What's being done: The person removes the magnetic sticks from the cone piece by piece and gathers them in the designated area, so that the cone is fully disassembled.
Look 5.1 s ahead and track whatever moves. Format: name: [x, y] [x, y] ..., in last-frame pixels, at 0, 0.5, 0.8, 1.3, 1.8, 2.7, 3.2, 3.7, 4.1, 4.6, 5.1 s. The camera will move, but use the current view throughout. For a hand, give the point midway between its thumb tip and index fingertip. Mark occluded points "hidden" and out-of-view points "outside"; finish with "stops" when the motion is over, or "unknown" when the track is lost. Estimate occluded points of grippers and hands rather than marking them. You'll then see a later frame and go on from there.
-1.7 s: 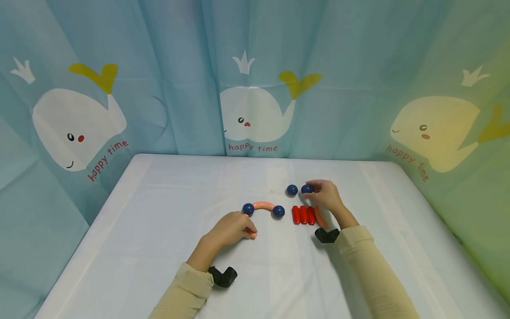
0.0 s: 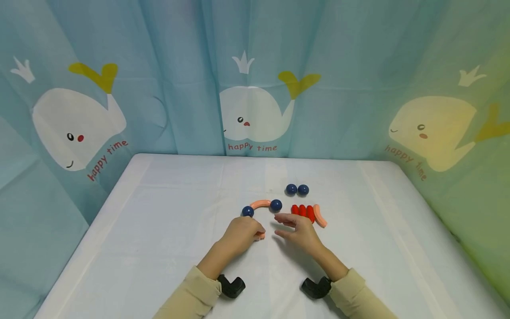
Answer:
dark blue magnetic ball: [248, 212] [248, 212] [249, 212] [249, 212] [250, 213] [250, 213] [250, 213] [251, 215] [256, 224] [260, 228] [264, 229]
curved peach magnetic stick: [259, 235] [253, 229] [253, 229] [257, 233] [278, 227] [328, 213] stops
left hand: [274, 235] [258, 206] [259, 209] stops
right hand: [284, 225] [269, 232] [267, 234] [272, 238] [293, 233] [341, 219] [342, 220] [340, 221] [325, 221] [289, 227] [274, 228]

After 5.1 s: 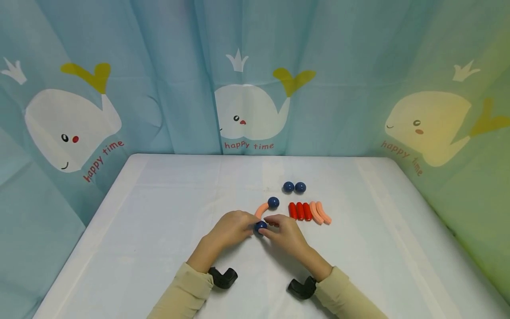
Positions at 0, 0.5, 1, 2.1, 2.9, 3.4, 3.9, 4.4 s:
dark blue magnetic ball: [261, 227] [259, 231] [265, 234] [300, 211] [316, 189] [312, 189] stops
dark blue magnetic ball: [273, 203] [265, 203] [258, 206] [254, 208] stops
curved peach magnetic stick: [261, 210] [255, 216] [255, 222] [253, 225] [253, 225] [253, 225] [255, 225] [260, 227]
right hand: [271, 226] [267, 231] [273, 235] [308, 212] [326, 189] [321, 188] [313, 194] [285, 217]

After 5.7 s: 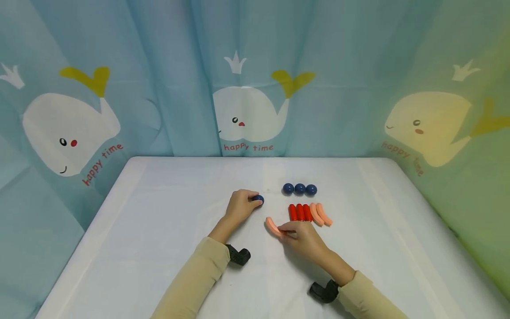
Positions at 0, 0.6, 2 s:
dark blue magnetic ball: [258, 200] [268, 190] [275, 188]
curved peach magnetic stick: [273, 229] [327, 209] [328, 214]
left hand: [271, 197] [280, 188] [287, 185]
right hand: [290, 234] [341, 215] [344, 222]

